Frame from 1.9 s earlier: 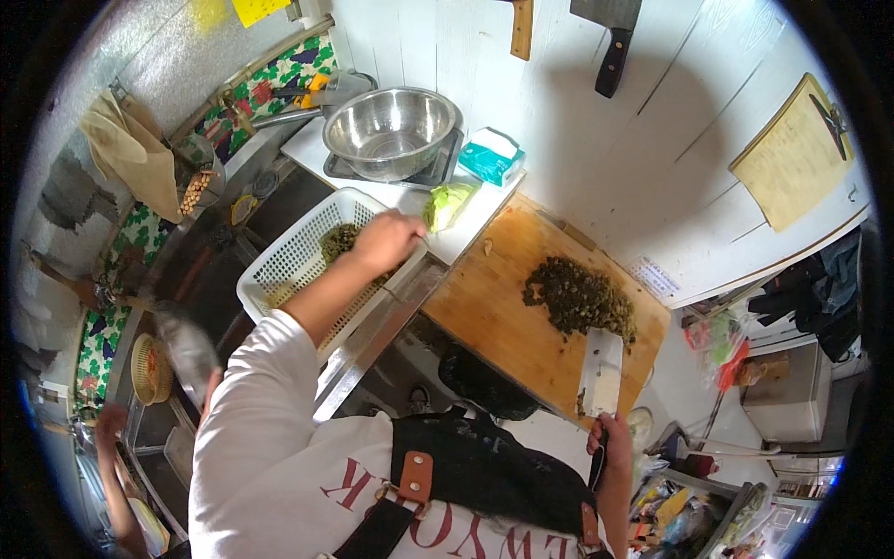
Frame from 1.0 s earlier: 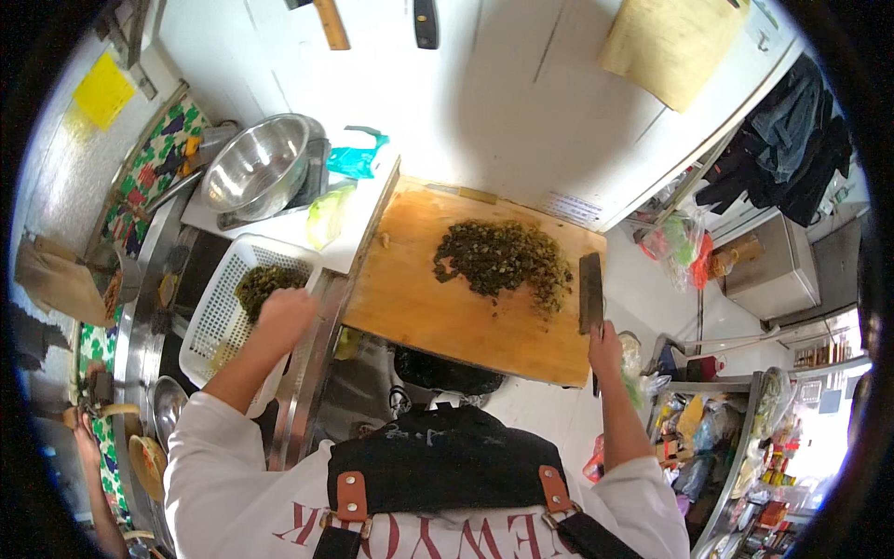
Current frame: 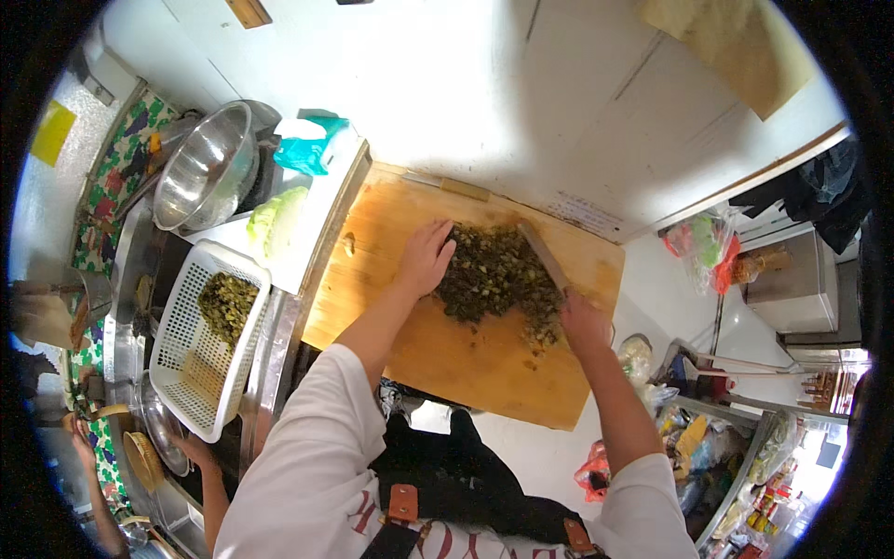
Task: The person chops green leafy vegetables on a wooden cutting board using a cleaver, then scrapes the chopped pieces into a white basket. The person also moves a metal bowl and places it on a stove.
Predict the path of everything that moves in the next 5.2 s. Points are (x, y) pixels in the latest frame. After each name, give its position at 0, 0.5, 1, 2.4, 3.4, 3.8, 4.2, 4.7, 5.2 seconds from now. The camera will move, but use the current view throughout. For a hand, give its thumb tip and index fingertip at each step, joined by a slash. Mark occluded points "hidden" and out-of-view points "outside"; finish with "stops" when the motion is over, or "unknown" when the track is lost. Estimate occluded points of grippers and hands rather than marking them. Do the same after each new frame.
steel cleaver with black handle: (545, 263) (594, 313) (565, 340) (488, 331) (337, 338) (532, 335) (588, 342) (588, 287) (502, 260)
pile of chopped green vegetables: (496, 275) (500, 292) (496, 290) (492, 260) (485, 261) (485, 261) (485, 261) (485, 261) (474, 268)
left hand: (453, 244)/(448, 222) (466, 303)/(444, 264) (508, 328)/(480, 279) (497, 315)/(479, 275) (246, 287)/(232, 269) (231, 296)/(225, 289) (289, 296)/(288, 293) (345, 304)/(343, 295) (350, 317)/(350, 305)
right hand: (566, 308)/(572, 292) (587, 358)/(596, 344) (559, 380)/(557, 381) (484, 347)/(475, 340) (371, 367)/(377, 372) (548, 369)/(546, 375) (593, 371)/(598, 383) (595, 326)/(603, 321) (540, 294)/(550, 288)

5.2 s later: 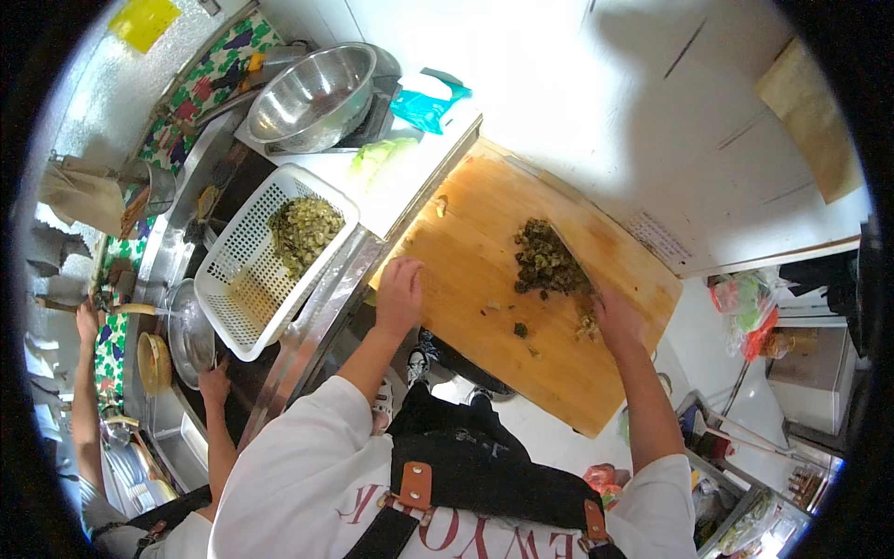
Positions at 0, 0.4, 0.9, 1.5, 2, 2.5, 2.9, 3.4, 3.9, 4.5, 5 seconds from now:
steel cleaver with black handle: (573, 260) (556, 253) (641, 306) (620, 368) (553, 299) (533, 267) (324, 232) (487, 273) (612, 265) (606, 334) (575, 382)
pile of chopped green vegetables: (548, 260) (543, 265) (563, 292) (551, 294) (545, 277) (521, 255) (302, 212) (303, 230) stops
left hand: (421, 276)/(424, 264) (466, 262)/(459, 239) (546, 259)/(545, 239) (539, 357)/(537, 292) (564, 306)/(561, 275) (536, 287)/(530, 254) (331, 215)/(299, 189) (277, 179)/(281, 176) (488, 255)/(492, 236) (445, 269)/(440, 257) (443, 362)/(445, 373)
right hand: (600, 300)/(609, 298) (586, 292)/(594, 289) (632, 347)/(638, 348) (608, 396)/(602, 403) (541, 334)/(538, 339) (514, 323)/(510, 331) (329, 237)/(331, 252) (506, 309)/(508, 322) (618, 284)/(625, 289) (608, 369)/(608, 384) (551, 412)/(554, 414)

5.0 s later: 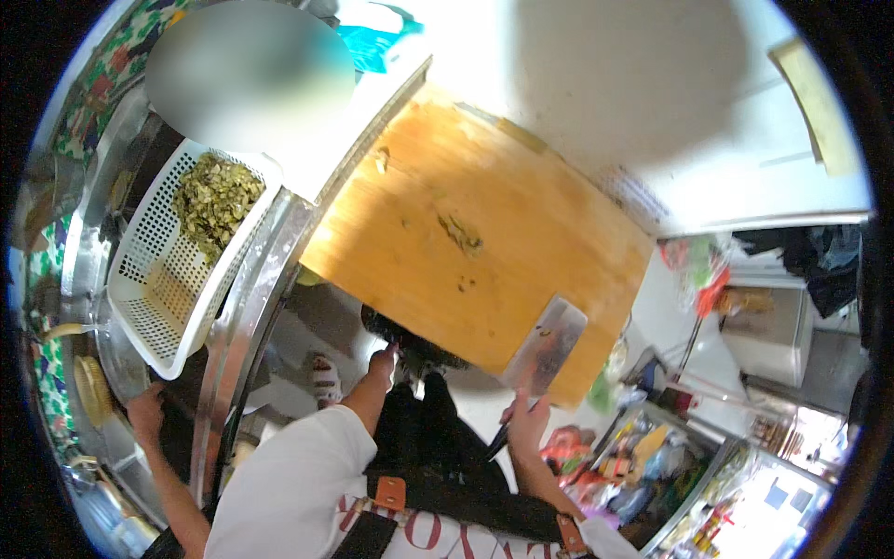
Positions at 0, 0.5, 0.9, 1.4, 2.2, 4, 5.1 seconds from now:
steel cleaver with black handle: (543, 352) (520, 256) (524, 209) (454, 216) (309, 224) (428, 318) hidden
blue trash bin with black bag: (412, 347) (418, 341) (392, 343) stops
left hand: (390, 339)/(393, 352) (391, 338)/(397, 337) (396, 357)/(371, 336) (459, 226)/(420, 194) (214, 159)/(212, 155) (349, 383)/(354, 376) (487, 525)/(486, 524)
right hand: (521, 387)/(524, 389) (522, 298)/(523, 305) (539, 235)/(546, 249) (477, 255)/(484, 256) (357, 253)/(371, 265) (468, 331)/(477, 326) (381, 417)/(366, 409)

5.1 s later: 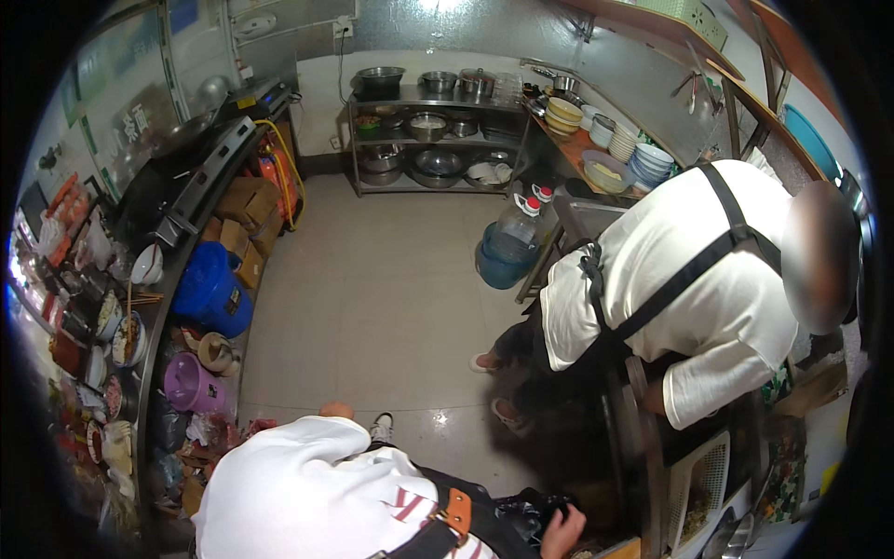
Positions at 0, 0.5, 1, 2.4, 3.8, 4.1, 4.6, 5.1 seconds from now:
wide dark metal bowl with brown residue: (379, 78) (379, 78) (379, 78) (379, 78) (391, 79) (416, 93) (430, 140) (460, 168)
left hand: (340, 422)/(339, 419) (285, 245)/(282, 244) unknown
right hand: (555, 516)/(564, 512) (472, 455)/(476, 458) (472, 365)/(476, 370) (387, 109)/(386, 99) (414, 88)/(413, 94) (428, 102)/(426, 110) (415, 144)/(412, 153) (427, 183)/(422, 193)

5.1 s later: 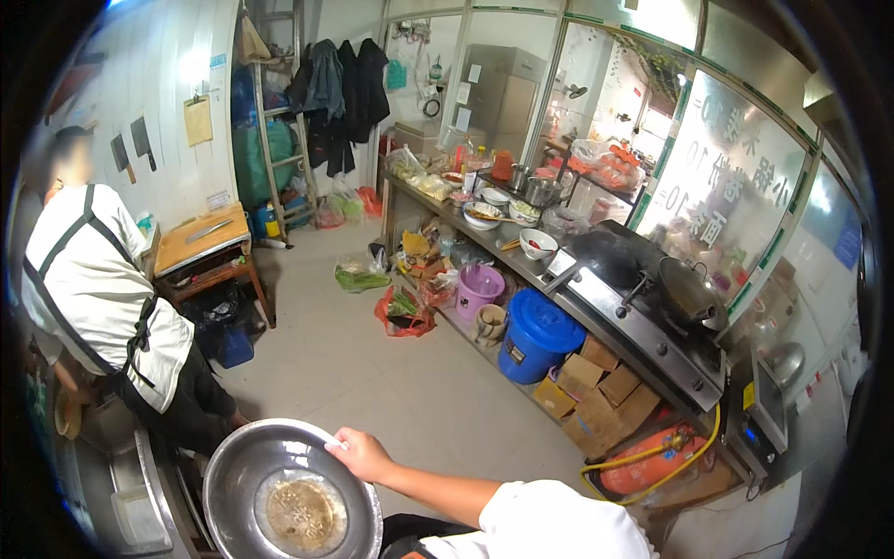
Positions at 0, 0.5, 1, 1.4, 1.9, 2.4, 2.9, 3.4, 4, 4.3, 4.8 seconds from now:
wide dark metal bowl with brown residue: (293, 500) (210, 467) (170, 453) (156, 455) (164, 482) (176, 496) (149, 469) (131, 449) (127, 435) (123, 431) (130, 444)
left hand: outside (201, 536)/(198, 530) (175, 497)/(173, 493) (166, 494)/(164, 490) (163, 524)/(160, 521) (188, 558)/(193, 558) (163, 528)/(165, 529) (160, 505)/(162, 505) (157, 485)/(162, 485) (155, 478)/(159, 479) (158, 489)/(161, 493)
right hand: (326, 445)/(335, 445) (221, 440)/(230, 438) (183, 450)/(189, 444) (173, 458)/(179, 453) (172, 466)/(177, 461) (187, 427)/(193, 429) (156, 398)/(163, 397) (122, 384)/(126, 381) (111, 379)/(116, 377) (104, 377)/(109, 374) (119, 390)/(122, 385)

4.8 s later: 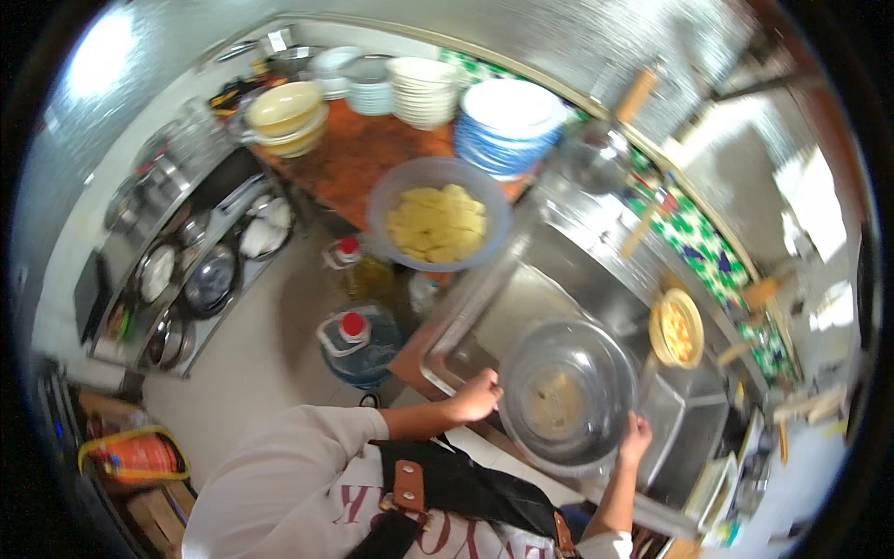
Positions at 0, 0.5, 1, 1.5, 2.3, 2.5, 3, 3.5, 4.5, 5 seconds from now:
wide dark metal bowl with brown residue: (567, 397) (500, 363) (196, 374) (109, 370) (71, 295) (70, 285) (71, 278) stops
left hand: (499, 388)/(496, 386) (451, 412)/(445, 402) (240, 417)/(244, 413) (126, 402)/(130, 398) (83, 334)/(84, 334) (81, 321)/(81, 322) (81, 311)/(82, 312) (85, 352)/(89, 353) (123, 482)/(125, 481) unknown
right hand: (631, 414)/(632, 424) (644, 397)/(640, 388) (360, 298)/(362, 289) (155, 266)/(163, 266) (101, 241)/(111, 237) (102, 236)/(111, 232) (103, 233)/(112, 229) (109, 251)/(110, 245) (105, 295)/(98, 289) (125, 384)/(121, 380)

